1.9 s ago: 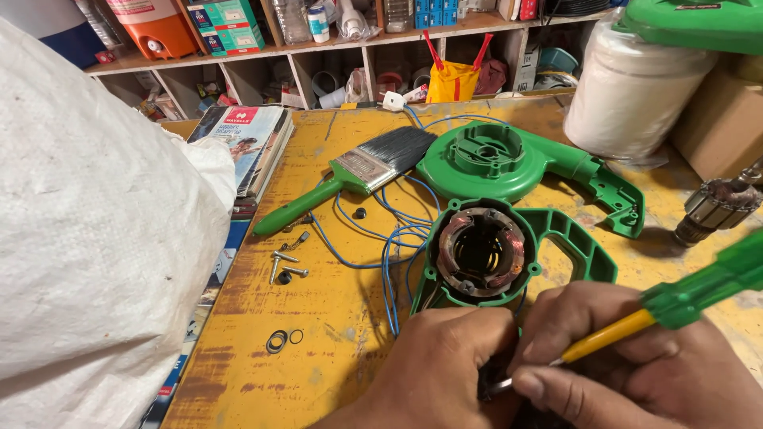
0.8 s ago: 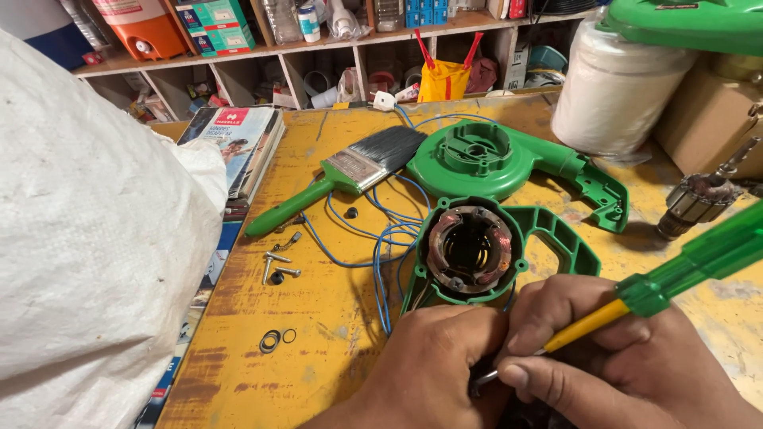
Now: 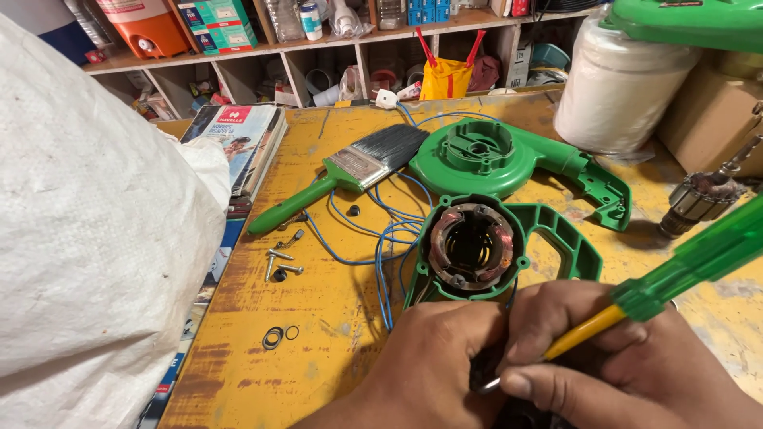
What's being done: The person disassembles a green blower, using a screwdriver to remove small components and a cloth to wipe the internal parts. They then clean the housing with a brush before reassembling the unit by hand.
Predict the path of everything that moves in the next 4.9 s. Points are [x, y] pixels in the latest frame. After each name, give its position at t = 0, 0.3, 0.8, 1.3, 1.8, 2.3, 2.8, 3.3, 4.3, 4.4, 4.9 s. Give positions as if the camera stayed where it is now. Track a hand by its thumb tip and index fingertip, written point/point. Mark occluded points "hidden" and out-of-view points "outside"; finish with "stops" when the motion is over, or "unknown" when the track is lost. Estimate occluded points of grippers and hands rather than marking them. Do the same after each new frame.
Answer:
green and yellow screwdriver: [615, 313] [697, 242] outside outside [575, 428] [570, 406] [606, 405] outside [691, 283] [695, 287] outside
blue floral cloth: [522, 417] [522, 417] [522, 417] [522, 417] [485, 424] [487, 419] [488, 424] outside [546, 353] stops
small black wired switch: [482, 372] [472, 360] [463, 354] [467, 358] [480, 358] [473, 357] [467, 356] [471, 358] [485, 369] stops
left hand: [513, 385]/[502, 353] [500, 359]/[484, 349] [498, 347]/[470, 349] [491, 359]/[477, 347] [489, 357]/[501, 349] [484, 344]/[488, 337] [503, 369]/[490, 340] [512, 371]/[484, 347] [532, 380]/[513, 346] [524, 379]/[505, 348] [513, 362]/[498, 345]
right hand: [520, 385]/[536, 373] [592, 319]/[586, 303] outside [548, 427]/[558, 425] [489, 386]/[515, 361] [482, 353]/[520, 341] [508, 385]/[526, 352] [526, 421]/[540, 406] [571, 309]/[549, 303] [573, 338]/[560, 332] outside

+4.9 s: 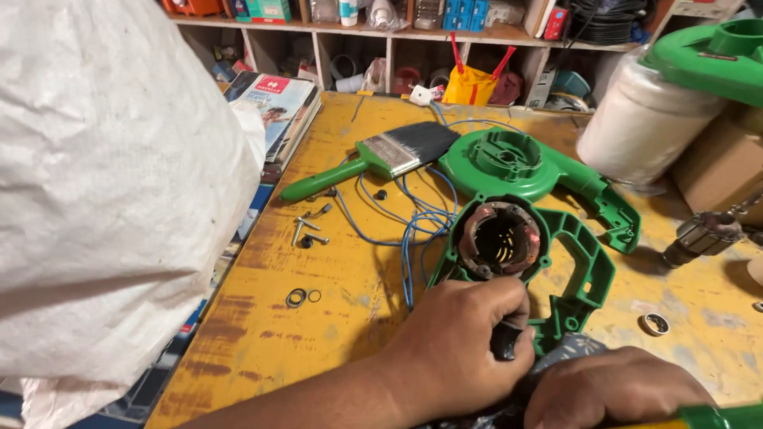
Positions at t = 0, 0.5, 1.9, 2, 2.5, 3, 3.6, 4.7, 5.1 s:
green and yellow screwdriver: [677, 423] [564, 400] outside outside outside outside outside [692, 368] [698, 361]
right hand: outside/[553, 422] outside/[576, 402] [514, 394]/[540, 382] [516, 389]/[539, 379] [526, 415]/[539, 383] [526, 397]/[541, 377] [525, 410]/[542, 383] [561, 363]/[566, 362] [567, 355]/[571, 362]

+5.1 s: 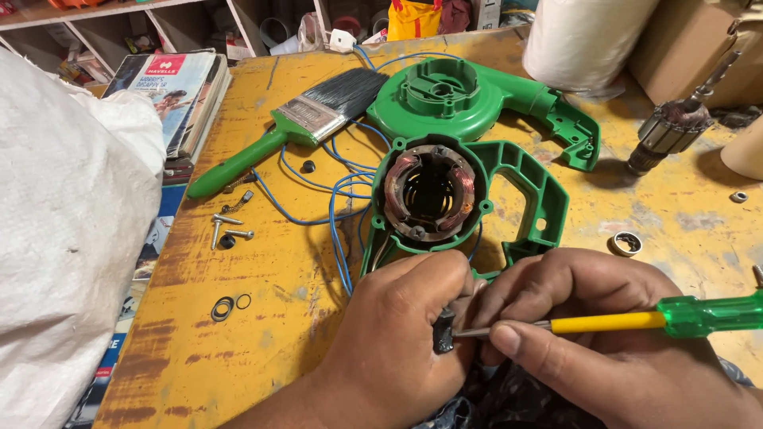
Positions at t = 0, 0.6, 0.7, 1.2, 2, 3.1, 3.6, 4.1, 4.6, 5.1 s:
green and yellow screwdriver: [651, 319] [650, 324] [650, 320] [651, 320] [653, 321] [645, 308] [646, 308] [670, 404] [654, 385] [667, 375]
left hand: [480, 329]/[451, 307] [492, 323]/[446, 305] [493, 326]/[449, 306] [494, 327]/[446, 306] [496, 332]/[456, 306] [475, 327]/[449, 301] [488, 334]/[456, 305] [483, 329]/[453, 302] [489, 333]/[462, 309] [496, 338]/[460, 310]
right hand: [505, 335]/[511, 342] [500, 340]/[510, 351] [501, 340]/[512, 350] [501, 338]/[511, 345] [498, 344]/[517, 351] [501, 327]/[518, 340] [509, 325]/[522, 333] [516, 370]/[520, 357] [517, 357]/[534, 350] [508, 362]/[524, 355]

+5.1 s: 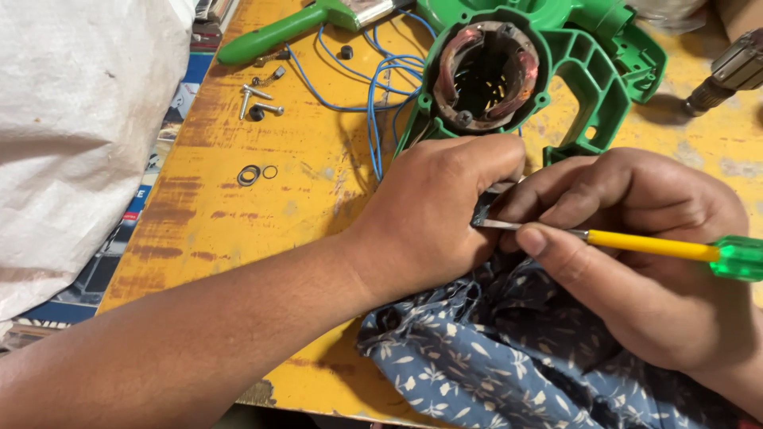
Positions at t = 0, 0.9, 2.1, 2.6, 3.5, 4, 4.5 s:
green and yellow screwdriver: [701, 251] [690, 252] [686, 259] [685, 265] [681, 254] [684, 249] [694, 155]
left hand: [525, 220]/[498, 188] [517, 222]/[491, 189] [508, 213]/[487, 186] [510, 215]/[484, 187] [515, 222]/[483, 191] [517, 222]/[482, 192] [525, 203]/[487, 207]
right hand: [537, 237]/[556, 231] [534, 240]/[548, 234] [531, 245]/[547, 243] [528, 247]/[552, 240] [527, 243]/[548, 238] [532, 250]/[551, 245] [715, 211]/[709, 185]

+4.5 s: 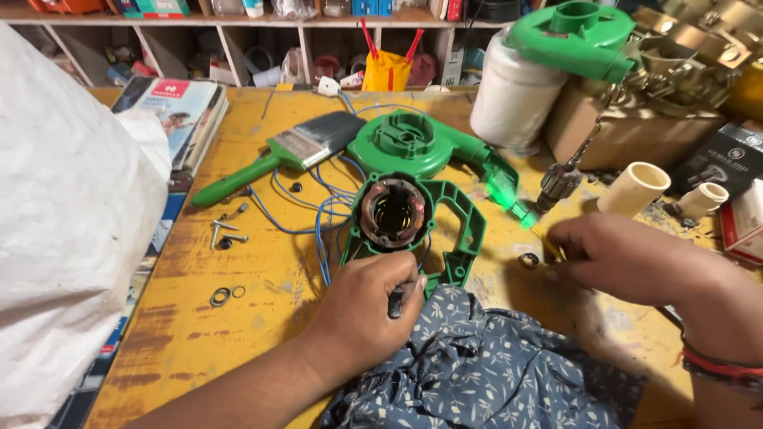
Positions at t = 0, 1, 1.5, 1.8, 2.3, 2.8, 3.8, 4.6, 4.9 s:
green and yellow screwdriver: [542, 236] [536, 255] stops
blue floral cloth: [489, 369] [489, 369] [471, 375] [459, 378] [438, 384] [452, 299] [444, 334] [427, 334] [439, 318]
small black wired switch: [396, 302] hidden hidden hidden [400, 278] [397, 288] [393, 307] [392, 302] [379, 299]
left hand: [423, 285]/[399, 291] [413, 298]/[389, 297] unknown

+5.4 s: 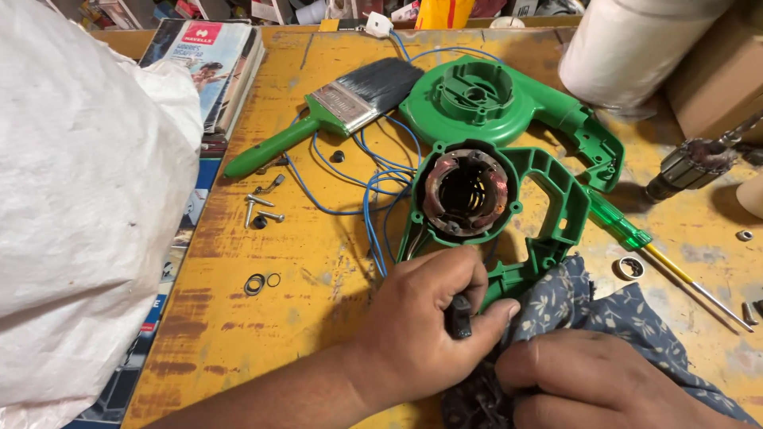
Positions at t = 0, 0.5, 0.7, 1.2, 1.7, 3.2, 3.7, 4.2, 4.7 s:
blue floral cloth: [566, 322] [573, 304] [567, 302] [563, 351] [600, 387] [511, 319] stops
green blower motor housing: [483, 210] [483, 210] [483, 210] [483, 210] [483, 210] [534, 211] [540, 210] [526, 192] [503, 192]
small black wired switch: [459, 317] [486, 326] [492, 344] [473, 344] [454, 344] hidden hidden hidden hidden
left hand: [514, 311]/[469, 301] [494, 327]/[487, 310] [500, 347]/[492, 326] [553, 417]/[512, 375] [391, 162]/[383, 172] [475, 257]/[508, 128] [493, 250]/[509, 131] [486, 244]/[457, 90] [381, 133]/[447, 99]
right hand: outside/[538, 422] [516, 396]/[498, 355] [572, 413]/[554, 383] [579, 364]/[595, 343] [592, 334]/[614, 315] [541, 293]/[541, 213] [542, 289]/[540, 220] [569, 290]/[602, 244] [559, 280]/[558, 272]

